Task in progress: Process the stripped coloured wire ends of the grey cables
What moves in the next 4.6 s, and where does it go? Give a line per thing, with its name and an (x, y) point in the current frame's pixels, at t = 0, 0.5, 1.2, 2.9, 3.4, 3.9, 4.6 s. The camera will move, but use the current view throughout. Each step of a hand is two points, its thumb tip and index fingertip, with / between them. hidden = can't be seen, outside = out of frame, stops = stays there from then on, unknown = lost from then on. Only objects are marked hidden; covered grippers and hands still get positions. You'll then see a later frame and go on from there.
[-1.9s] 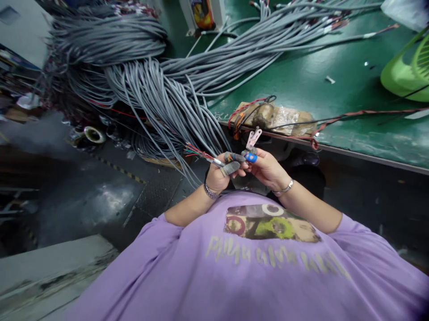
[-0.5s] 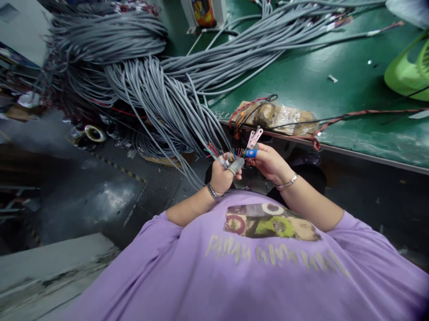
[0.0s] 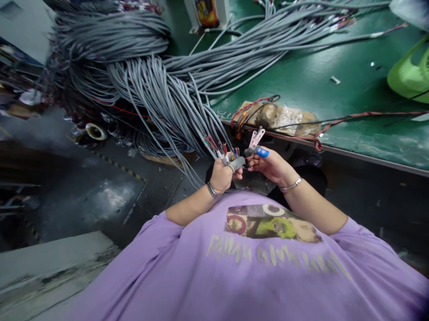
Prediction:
grey cables with stripped coloured wire ends: (227, 160) (224, 158) (232, 156) (234, 154) (232, 160) (233, 154) (236, 155)
left hand: (248, 157)/(238, 163) (247, 155)/(240, 161) (255, 153)/(244, 159) (249, 150)/(244, 148) (247, 156)/(241, 155) (250, 150)/(242, 148) (246, 153)/(241, 150)
right hand: (254, 152)/(250, 153) (262, 127)/(253, 141) (271, 119)/(252, 136) (265, 118)/(253, 133) (273, 124)/(253, 141) (268, 118)/(251, 137) (265, 117)/(251, 133)

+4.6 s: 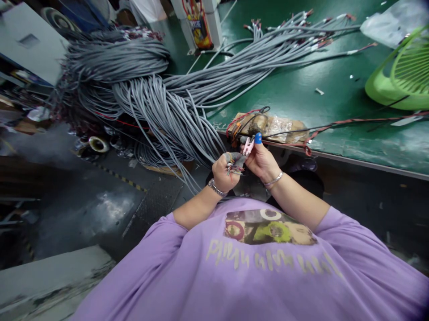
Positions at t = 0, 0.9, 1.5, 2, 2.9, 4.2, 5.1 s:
grey cables with stripped coloured wire ends: (232, 163) (214, 169) (223, 177) (236, 181) (218, 169) (223, 170) (221, 172)
left hand: (241, 161)/(237, 158) (231, 161)/(227, 163) (237, 174)/(241, 175) (246, 187)/(248, 182) (237, 165)/(236, 171) (243, 168)/(240, 177) (237, 167)/(236, 175)
right hand: (256, 127)/(245, 142) (263, 139)/(251, 154) (254, 169)/(252, 169) (244, 178)/(246, 172) (241, 169)/(246, 170) (238, 166)/(239, 163) (239, 163)/(242, 165)

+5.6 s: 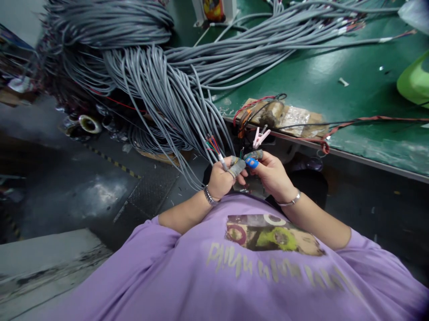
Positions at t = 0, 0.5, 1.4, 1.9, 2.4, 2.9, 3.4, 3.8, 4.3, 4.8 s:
grey cables with stripped coloured wire ends: (227, 164) (227, 163) (228, 156) (235, 151) (235, 151) (234, 151) (232, 157) (231, 154) (234, 155) (230, 159)
left hand: (247, 161)/(244, 171) (249, 161)/(243, 171) (251, 156)/(244, 165) (256, 153)/(253, 159) (255, 153)/(250, 160) (256, 154)/(250, 162) (256, 160)/(248, 170) (255, 154)/(248, 165) (258, 156)/(250, 167) (251, 156)/(245, 167)
right hand: (246, 161)/(248, 161) (246, 159)/(249, 160) (271, 120)/(251, 138) (271, 125)/(256, 140) (278, 118)/(252, 138) (277, 117)/(255, 137) (271, 123)/(255, 138) (278, 120)/(259, 139) (277, 118)/(255, 135) (266, 126)/(256, 137)

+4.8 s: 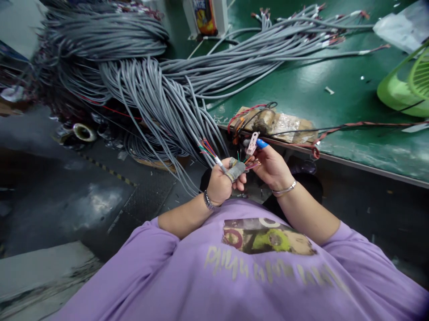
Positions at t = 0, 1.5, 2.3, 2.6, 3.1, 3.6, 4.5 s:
grey cables with stripped coloured wire ends: (225, 166) (226, 163) (227, 164) (227, 166) (227, 164) (231, 163) (239, 172)
left hand: (245, 163)/(241, 173) (246, 158)/(241, 167) (246, 160)/(241, 169) (246, 162)/(241, 170) (242, 158)/(239, 165) (247, 158)/(242, 167) (256, 179)/(245, 180)
right hand: (259, 133)/(250, 143) (267, 129)/(253, 142) (269, 129)/(249, 142) (273, 127)/(253, 142) (264, 129)/(250, 141) (263, 127)/(252, 139) (245, 171)/(247, 172)

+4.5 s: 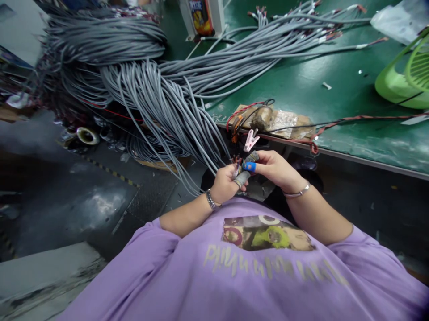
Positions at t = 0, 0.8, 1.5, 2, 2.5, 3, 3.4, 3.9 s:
grey cables with stripped coloured wire ends: (238, 169) (232, 168) (218, 165) (216, 164) (227, 165) (228, 168) (227, 167) (222, 165)
left hand: (255, 176)/(244, 177) (251, 175)/(245, 182) (235, 161)/(234, 166) (234, 161)/(234, 170) (247, 166)/(239, 177) (248, 169)/(240, 180) (245, 168)/(238, 179) (242, 165)/(237, 175)
right hand: (243, 168)/(246, 169) (239, 168)/(244, 166) (238, 161)/(244, 163) (257, 151)/(257, 156) (256, 147)/(246, 157) (246, 158)/(250, 152) (246, 159)/(245, 153) (258, 139)/(255, 149)

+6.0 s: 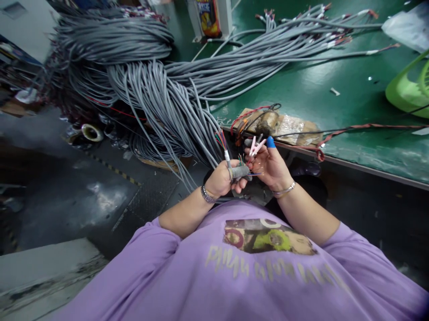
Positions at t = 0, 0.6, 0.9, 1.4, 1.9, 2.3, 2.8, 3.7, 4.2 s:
left hand: (252, 167)/(246, 175) (255, 164)/(249, 171) (255, 166)/(248, 174) (251, 162)/(245, 171) (253, 163)/(246, 173) (247, 162)/(244, 172) (249, 160)/(246, 171) (246, 158)/(242, 166) (249, 162)/(244, 170)
right hand: (271, 133)/(251, 145) (262, 130)/(254, 142) (266, 131)/(252, 143) (264, 134)/(252, 143) (271, 132)/(252, 145) (261, 136)/(252, 146) (265, 129)/(252, 143) (265, 133)/(252, 142) (271, 133)/(253, 146)

